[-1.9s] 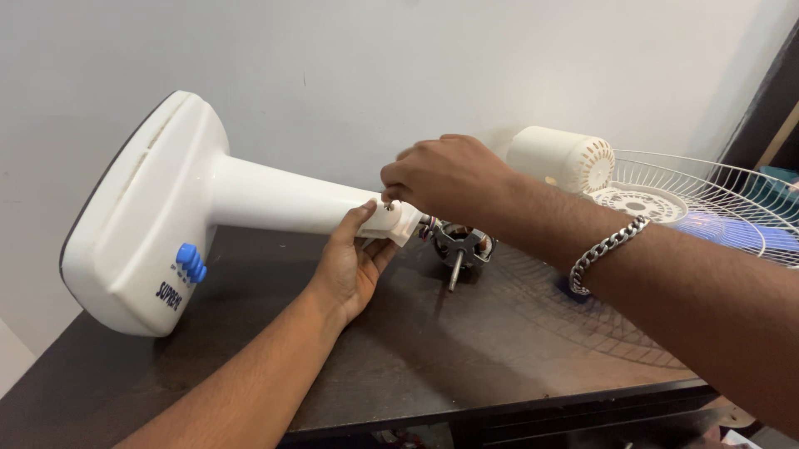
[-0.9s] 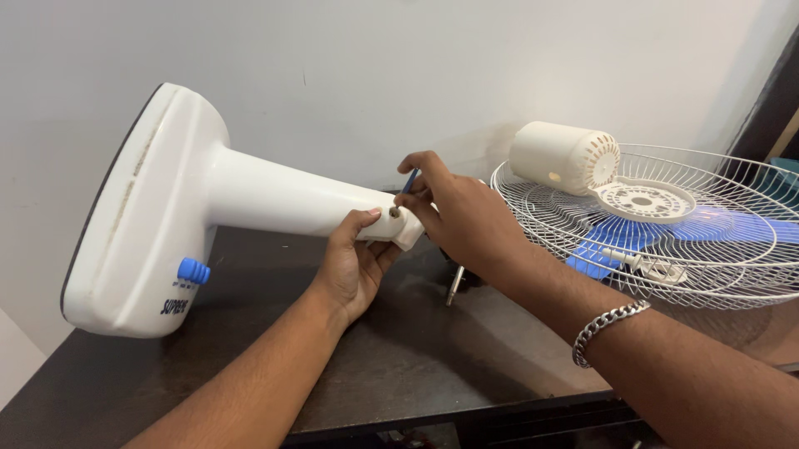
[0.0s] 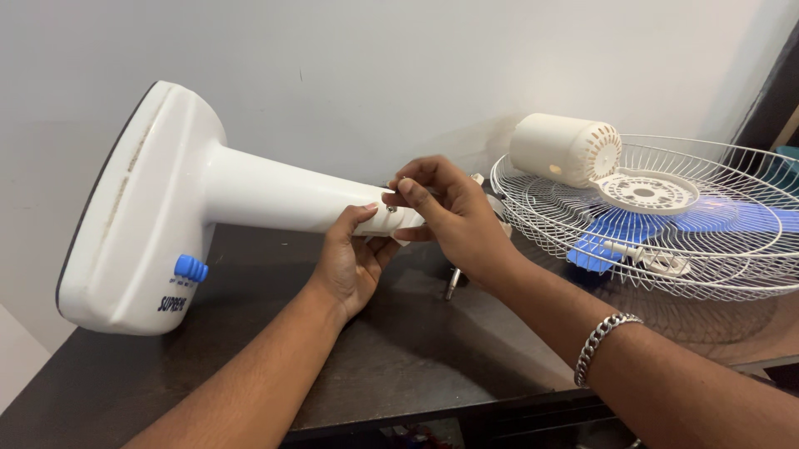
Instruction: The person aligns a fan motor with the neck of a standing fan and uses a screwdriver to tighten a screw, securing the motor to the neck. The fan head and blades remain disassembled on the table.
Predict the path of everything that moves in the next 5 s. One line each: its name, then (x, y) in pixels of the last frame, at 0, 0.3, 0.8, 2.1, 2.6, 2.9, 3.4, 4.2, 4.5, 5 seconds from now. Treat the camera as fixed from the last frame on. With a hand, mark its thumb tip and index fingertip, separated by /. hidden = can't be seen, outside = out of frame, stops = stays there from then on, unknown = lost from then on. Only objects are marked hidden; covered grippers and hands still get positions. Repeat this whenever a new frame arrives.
small blue screwdriver: (398, 191) (401, 192) (404, 193) (430, 374) (414, 357) (389, 293) (428, 178) (409, 202) (410, 198) (402, 200)
right hand: (404, 186)/(398, 182) (409, 186)/(396, 190) (415, 173)/(401, 181) (440, 396)/(413, 357) (429, 353)/(423, 340) (418, 291)/(400, 302) (425, 175)/(409, 178) (417, 199)/(411, 197) (415, 201)/(405, 194) (405, 196)/(401, 193)

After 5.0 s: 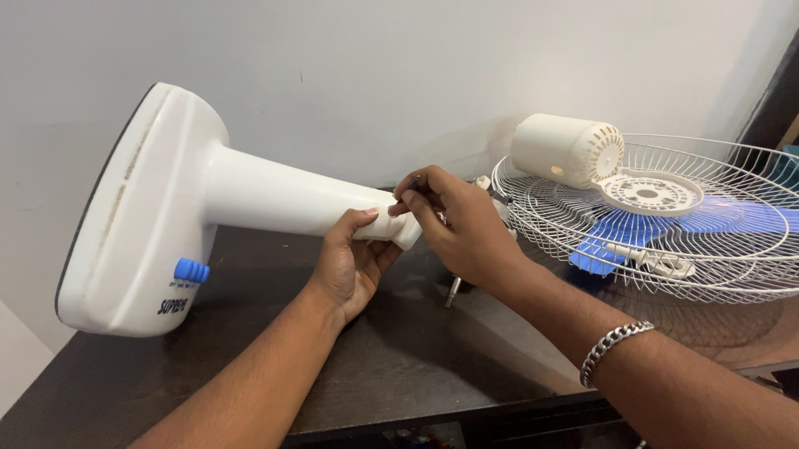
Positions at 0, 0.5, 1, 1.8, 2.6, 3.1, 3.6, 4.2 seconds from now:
white fan stand with attached motor: (222, 187) (223, 188) (222, 187) (225, 188) (223, 188) (222, 190) (224, 211) (236, 204)
left hand: (370, 209)/(389, 205) (369, 210)/(390, 207) (371, 210)/(390, 205) (371, 210)/(390, 207) (371, 210)/(393, 206) (362, 200)/(384, 206) (361, 211)/(380, 219) (381, 253)/(346, 284)
right hand: (407, 197)/(403, 194) (416, 197)/(409, 195) (407, 196)/(398, 187) (399, 201)/(388, 187) (396, 194)/(392, 198) (406, 199)/(389, 198) (402, 210)/(377, 199) (399, 187)/(398, 176)

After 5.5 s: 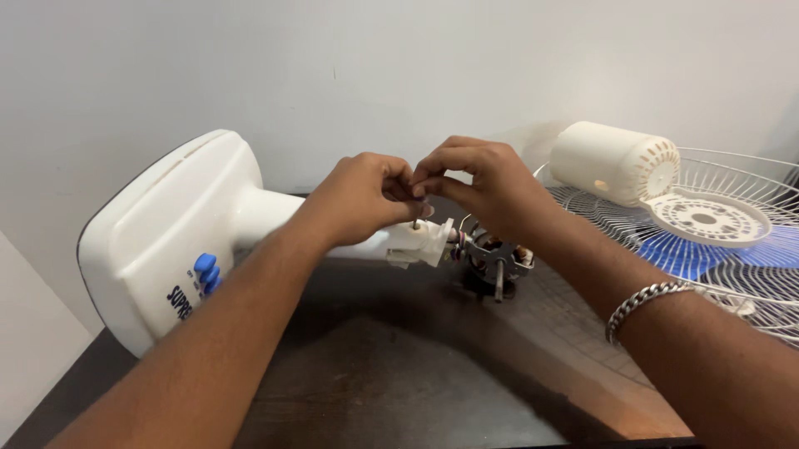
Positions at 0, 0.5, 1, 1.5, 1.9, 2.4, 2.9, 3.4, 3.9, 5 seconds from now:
left hand: (422, 214)/(417, 205) (423, 199)/(422, 195) (415, 208)/(422, 202) (409, 212)/(427, 199) (405, 208)/(411, 204) (417, 215)/(434, 212) (416, 216)/(416, 208) (415, 214)/(422, 211) (416, 216)/(432, 208) (416, 217)/(420, 212)

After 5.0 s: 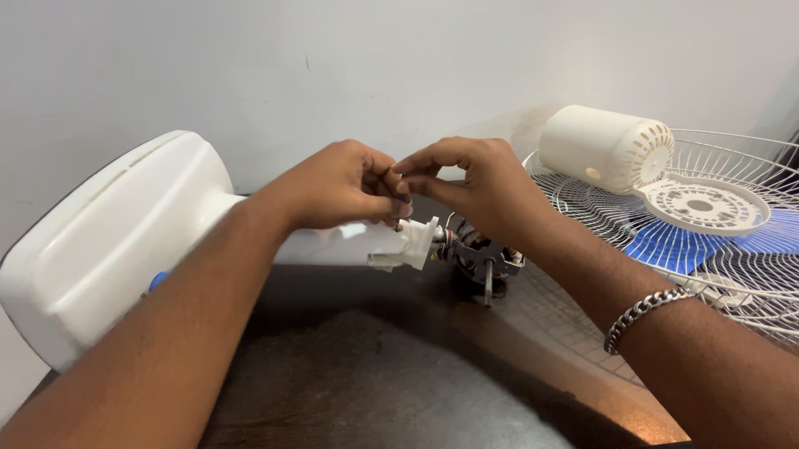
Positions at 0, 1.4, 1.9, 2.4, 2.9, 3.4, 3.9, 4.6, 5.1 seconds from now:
white fan stand with attached motor: (213, 215) (213, 215) (213, 215) (205, 239) (203, 209) (191, 205) (187, 209) (192, 207) (194, 208)
small blue screwdriver: (399, 197) (406, 180) (407, 210) (424, 227) (436, 235) (433, 249) (435, 241) (424, 223) (431, 226)
left hand: (403, 210)/(407, 205) (401, 216)/(399, 211) (389, 240)/(368, 246) (358, 224)/(389, 252) (377, 215)/(390, 218) (386, 225)/(401, 218) (395, 226)/(397, 211) stops
right hand: (410, 187)/(402, 173) (400, 194)/(414, 173) (407, 193)/(420, 184) (452, 226)/(451, 230) (449, 232)/(454, 253) (447, 249)/(422, 270) (425, 230)/(421, 247) (426, 248)/(441, 246) (428, 230)/(436, 239)

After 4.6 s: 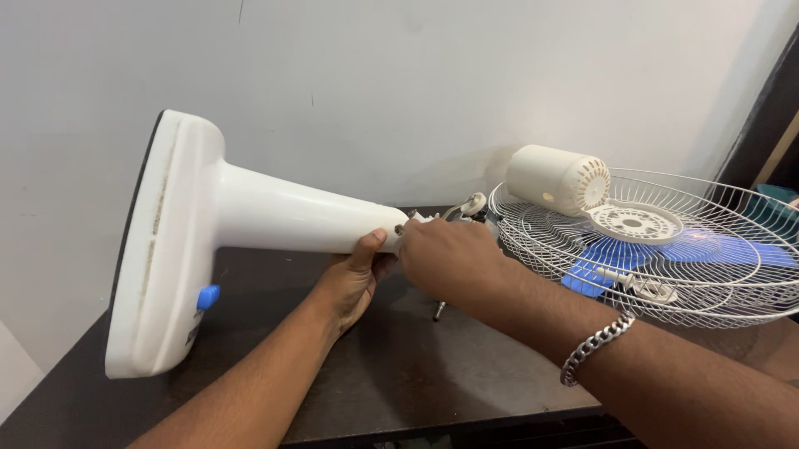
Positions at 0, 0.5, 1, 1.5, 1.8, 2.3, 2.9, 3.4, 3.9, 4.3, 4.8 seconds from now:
right hand: (409, 249)/(421, 248) (410, 234)/(416, 243) (414, 230)/(428, 246) (422, 238)/(423, 237) (405, 225)/(431, 246) (411, 224)/(427, 236) (414, 221)/(435, 252) (409, 226)/(432, 239) (412, 234)/(432, 244) (411, 225)/(429, 230) (418, 232)/(431, 228)

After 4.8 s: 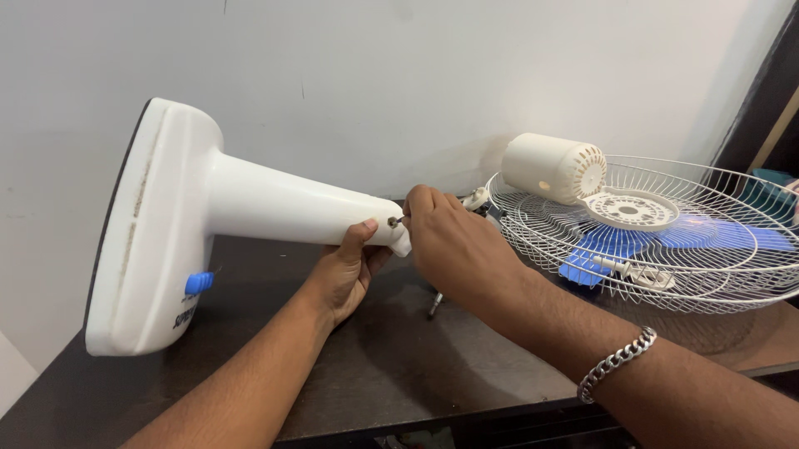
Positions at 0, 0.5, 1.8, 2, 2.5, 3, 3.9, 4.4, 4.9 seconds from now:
right hand: (414, 223)/(427, 220) (413, 205)/(410, 203) (407, 225)/(398, 219) (407, 221)/(395, 212) (418, 203)/(397, 218) (414, 210)/(420, 202) (411, 205)/(404, 217) (405, 226)/(411, 223) (407, 212)/(394, 221)

